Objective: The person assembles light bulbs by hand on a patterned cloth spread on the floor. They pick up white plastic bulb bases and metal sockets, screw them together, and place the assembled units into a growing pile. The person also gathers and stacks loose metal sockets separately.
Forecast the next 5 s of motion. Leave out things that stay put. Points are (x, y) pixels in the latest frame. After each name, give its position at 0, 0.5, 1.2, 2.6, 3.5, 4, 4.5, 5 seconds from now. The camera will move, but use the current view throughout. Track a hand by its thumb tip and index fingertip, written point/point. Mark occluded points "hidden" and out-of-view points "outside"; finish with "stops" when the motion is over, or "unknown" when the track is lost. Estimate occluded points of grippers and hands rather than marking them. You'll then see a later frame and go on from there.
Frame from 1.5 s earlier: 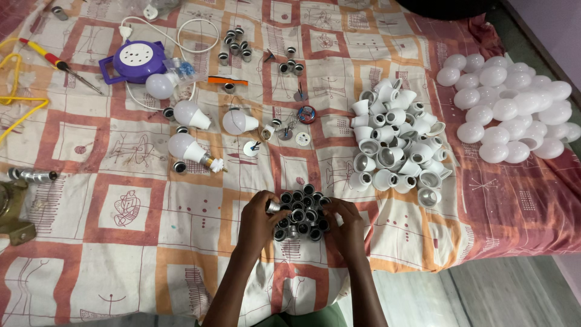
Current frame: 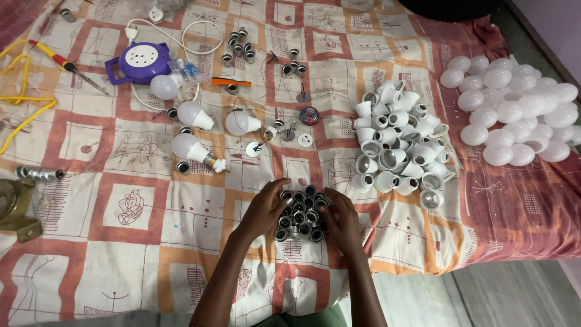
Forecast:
metal socket: (279, 124) (279, 124) (282, 125) (281, 192) hidden hidden hidden hidden
metal socket: (232, 88) (232, 88) (232, 88) (232, 88) (232, 88) (232, 88) (221, 82) hidden
left hand: (288, 203)/(289, 181) (272, 141)/(277, 133) (278, 130)/(281, 126) (283, 194)/(285, 184) (227, 177)/(227, 171) (224, 103)/(226, 89) (226, 95)/(225, 89) (232, 64)/(225, 47)
right hand: (321, 208)/(325, 192) (317, 208)/(317, 195) (316, 209)/(316, 196) (316, 211)/(311, 201) (313, 213)/(309, 205) (309, 219)/(308, 208) (309, 218)/(308, 209) (311, 220)/(311, 212)

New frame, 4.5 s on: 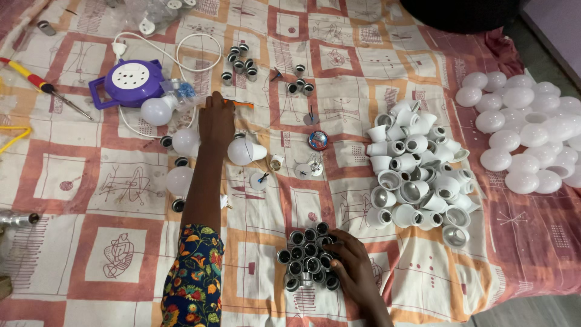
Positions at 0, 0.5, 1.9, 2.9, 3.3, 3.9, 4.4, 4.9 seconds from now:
pile of metal sockets: (310, 258) (310, 258) (310, 258) (327, 257) (330, 253) (326, 257) (325, 257) (321, 254)
handful of metal sockets: (240, 70) (242, 63) (248, 65) (321, 245) (329, 248) hidden hidden hidden
left hand: (231, 116)/(231, 109) (237, 81)/(230, 64) (253, 75)/(253, 58) (328, 255)/(329, 232) (335, 261)/(336, 237) (322, 256)/(328, 236) (319, 254)/(320, 231) (280, 252)/(283, 244)
right hand: (328, 260)/(326, 247) (331, 263)/(328, 250) (327, 268)/(327, 262) (350, 257)/(352, 237) (341, 257)/(345, 250) (336, 271)/(343, 251) (336, 274)/(344, 252) (331, 282)/(338, 270)

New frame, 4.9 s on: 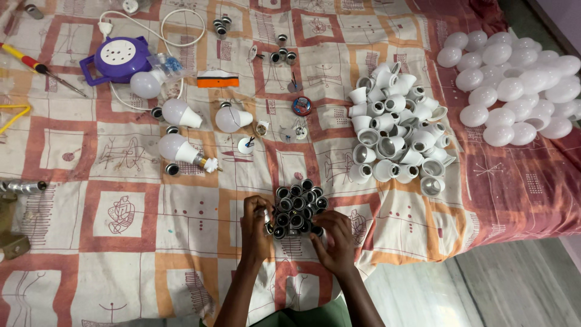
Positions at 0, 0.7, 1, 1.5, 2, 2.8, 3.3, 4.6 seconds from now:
metal socket: (267, 218) (267, 211) (272, 209) (286, 218) (280, 218) hidden hidden hidden
left hand: (264, 210)/(266, 202) (274, 216)/(271, 202) (279, 214)/(276, 200) (292, 225)/(280, 205) (298, 242)/(278, 203) (298, 245)/(278, 186) (296, 244)/(279, 181) (298, 239)/(284, 181)
right hand: (311, 233)/(316, 221) (329, 216)/(331, 211) (328, 218)/(331, 211) (324, 228)/(332, 220) (313, 235)/(313, 228) (299, 241)/(321, 197) (300, 237)/(320, 183) (296, 144)/(305, 123)

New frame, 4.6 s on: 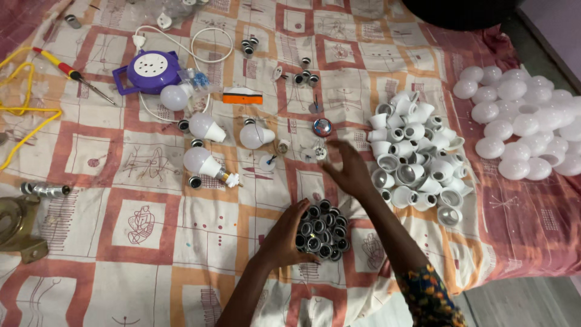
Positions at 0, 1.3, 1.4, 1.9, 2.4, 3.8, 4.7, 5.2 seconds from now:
handful of metal sockets: (306, 75) (318, 60) (320, 52) (337, 153) (344, 237) (348, 238) hidden hidden
left hand: (319, 260)/(307, 201) (328, 268)/(317, 209) (327, 269)/(314, 209) (311, 240)/(299, 202) (319, 240)/(321, 213) (329, 256)/(335, 236) (324, 252)/(329, 237) (326, 252)/(328, 234)
right hand: (320, 165)/(330, 144) (317, 63)/(319, 59) (321, 55)/(321, 50) (341, 144)/(332, 139) (346, 242)/(340, 228) (340, 244)/(344, 232) (333, 248)/(338, 239) (330, 247)/(335, 229)

